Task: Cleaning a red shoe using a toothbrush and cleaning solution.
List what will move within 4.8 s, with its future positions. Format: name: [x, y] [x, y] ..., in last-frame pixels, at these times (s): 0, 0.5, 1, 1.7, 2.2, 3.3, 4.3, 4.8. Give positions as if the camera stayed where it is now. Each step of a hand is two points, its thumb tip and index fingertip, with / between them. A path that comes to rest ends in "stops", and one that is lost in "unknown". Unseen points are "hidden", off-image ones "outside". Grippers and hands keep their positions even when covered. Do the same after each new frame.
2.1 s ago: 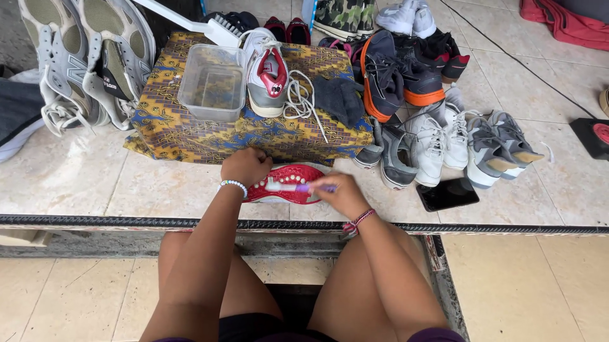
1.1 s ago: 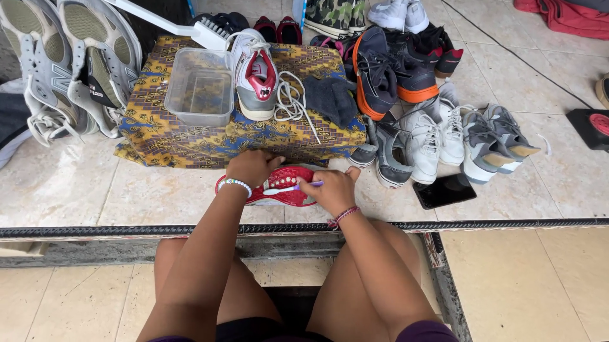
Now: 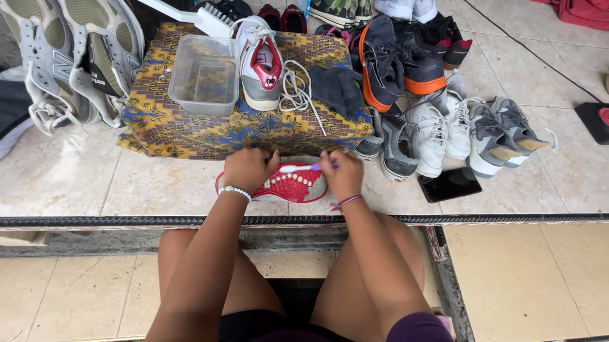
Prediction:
purple and white toothbrush: [313, 167] [297, 183] [314, 170] [309, 178] [315, 169] [317, 170] [309, 178] [311, 179]
left hand: [276, 155]/[265, 171] [275, 154]/[264, 172] [267, 159]/[262, 165] [272, 157]/[264, 170] [271, 158]/[263, 171] [292, 161]/[265, 170] [316, 163]/[293, 174] [301, 153]/[281, 175]
right hand: [321, 155]/[329, 166] [299, 170]/[317, 176] [317, 158]/[333, 167] [310, 163]/[326, 170] [317, 156]/[331, 165] [321, 155]/[334, 163] [317, 164]/[326, 174] [315, 163]/[328, 170]

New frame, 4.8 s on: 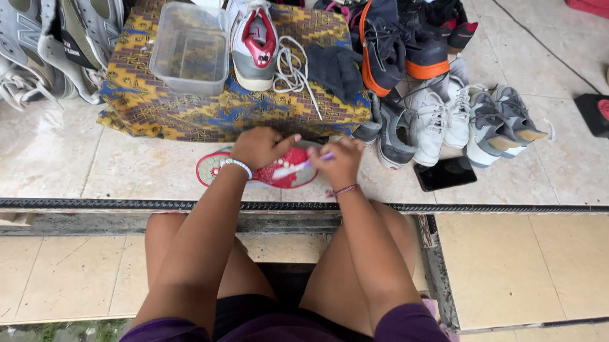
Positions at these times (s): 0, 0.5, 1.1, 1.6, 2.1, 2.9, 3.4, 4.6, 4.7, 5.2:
purple and white toothbrush: [305, 164] [299, 171] [304, 163] [299, 174] [308, 159] [310, 158] [300, 172] [299, 164] [314, 150] [317, 152]
right hand: [310, 148]/[324, 155] [300, 153]/[321, 164] [307, 145]/[324, 156] [303, 156]/[320, 164] [319, 144]/[323, 142] [323, 143]/[322, 142] [301, 154]/[319, 161] [303, 145]/[319, 155] [320, 135]/[334, 146] [323, 138]/[334, 144]

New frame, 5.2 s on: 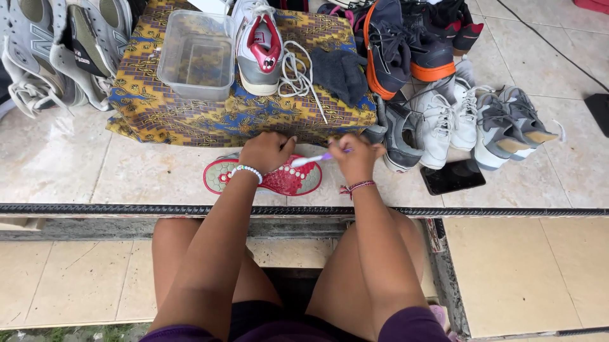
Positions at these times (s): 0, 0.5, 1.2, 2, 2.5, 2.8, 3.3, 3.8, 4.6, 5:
sneaker with red sole: [263, 174] [259, 171] [241, 148] [242, 150] [250, 159] stops
purple and white toothbrush: [324, 157] [311, 169] [275, 86] [233, 65] [315, 152] [312, 155] [305, 165] [314, 150] [314, 154] [320, 151]
left hand: [294, 141]/[281, 160] [303, 154]/[283, 165] [260, 115]/[247, 134] [267, 125]/[249, 138] [288, 134]/[269, 150] [293, 136]/[272, 152] [293, 137]/[274, 153] stops
right hand: [329, 143]/[340, 148] [315, 153]/[330, 158] [293, 104]/[285, 86] [267, 80]/[249, 68] [311, 154]/[319, 154] [312, 149]/[322, 158] [297, 158]/[312, 164] [311, 144]/[319, 147] [314, 146]/[321, 154] [316, 142]/[326, 146]

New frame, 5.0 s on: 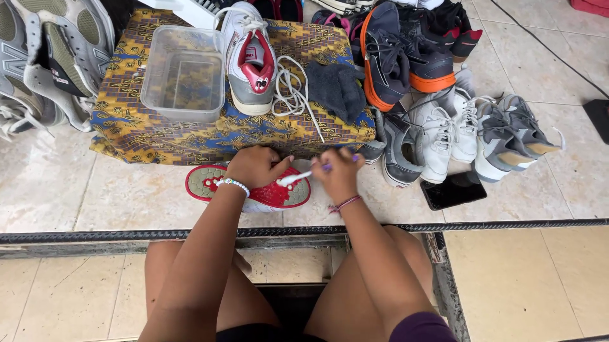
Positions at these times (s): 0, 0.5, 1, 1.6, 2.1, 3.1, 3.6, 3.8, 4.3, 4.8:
purple and white toothbrush: [317, 170] [319, 169] [305, 184] [309, 180] [328, 164] [303, 185] [317, 167] [304, 181] [308, 176] [319, 166]
left hand: [292, 160]/[271, 179] [290, 159]/[268, 180] [290, 158]/[270, 178] [289, 159]/[268, 177] [276, 149]/[257, 172] [289, 157]/[269, 179] stops
right hand: [313, 161]/[323, 165] [313, 158]/[327, 168] [295, 172]/[311, 177] [302, 168]/[315, 175] [322, 152]/[337, 160] [294, 175]/[307, 181] [311, 157]/[322, 165] [295, 168]/[308, 176] [301, 167]/[313, 170] [313, 157]/[326, 166]

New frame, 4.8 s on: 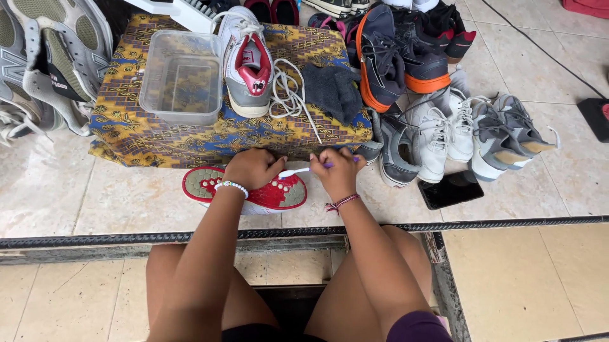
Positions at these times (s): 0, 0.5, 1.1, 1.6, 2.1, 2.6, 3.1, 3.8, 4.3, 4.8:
purple and white toothbrush: [317, 167] [298, 188] [306, 183] [312, 172] [309, 190] [314, 183] [319, 180] [308, 179] [313, 170] [312, 179]
left hand: [285, 159]/[270, 179] [285, 159]/[270, 179] [285, 160]/[270, 179] [285, 161]/[270, 179] [283, 162]/[269, 180] [275, 158]/[257, 180] [258, 143]/[243, 172] [278, 161]/[262, 183] [275, 160]/[265, 183] [280, 159]/[269, 178]
right hand: [311, 158]/[323, 167] [287, 177]/[304, 183] [298, 171]/[311, 177] [307, 163]/[319, 170] [305, 181]/[312, 183] [304, 172]/[322, 177] [306, 172]/[324, 176] [298, 169]/[313, 173] [301, 159]/[318, 165] [302, 170]/[317, 175]

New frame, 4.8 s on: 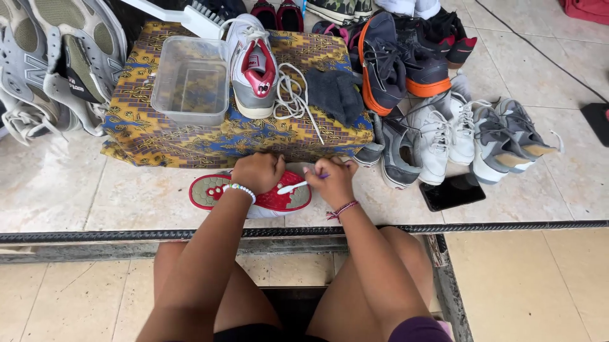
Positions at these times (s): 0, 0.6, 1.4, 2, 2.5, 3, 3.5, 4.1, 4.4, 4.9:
purple and white toothbrush: [314, 180] [319, 173] [304, 189] [306, 190] [326, 171] [304, 192] [322, 171] [312, 181] [309, 186] [313, 181]
right hand: [304, 171]/[319, 176] [307, 164]/[321, 168] [294, 180]/[311, 183] [295, 182]/[310, 184] [317, 163]/[330, 171] [291, 185]/[305, 186] [313, 162]/[326, 167] [302, 172]/[318, 175] [300, 176]/[317, 183] [304, 172]/[321, 180]

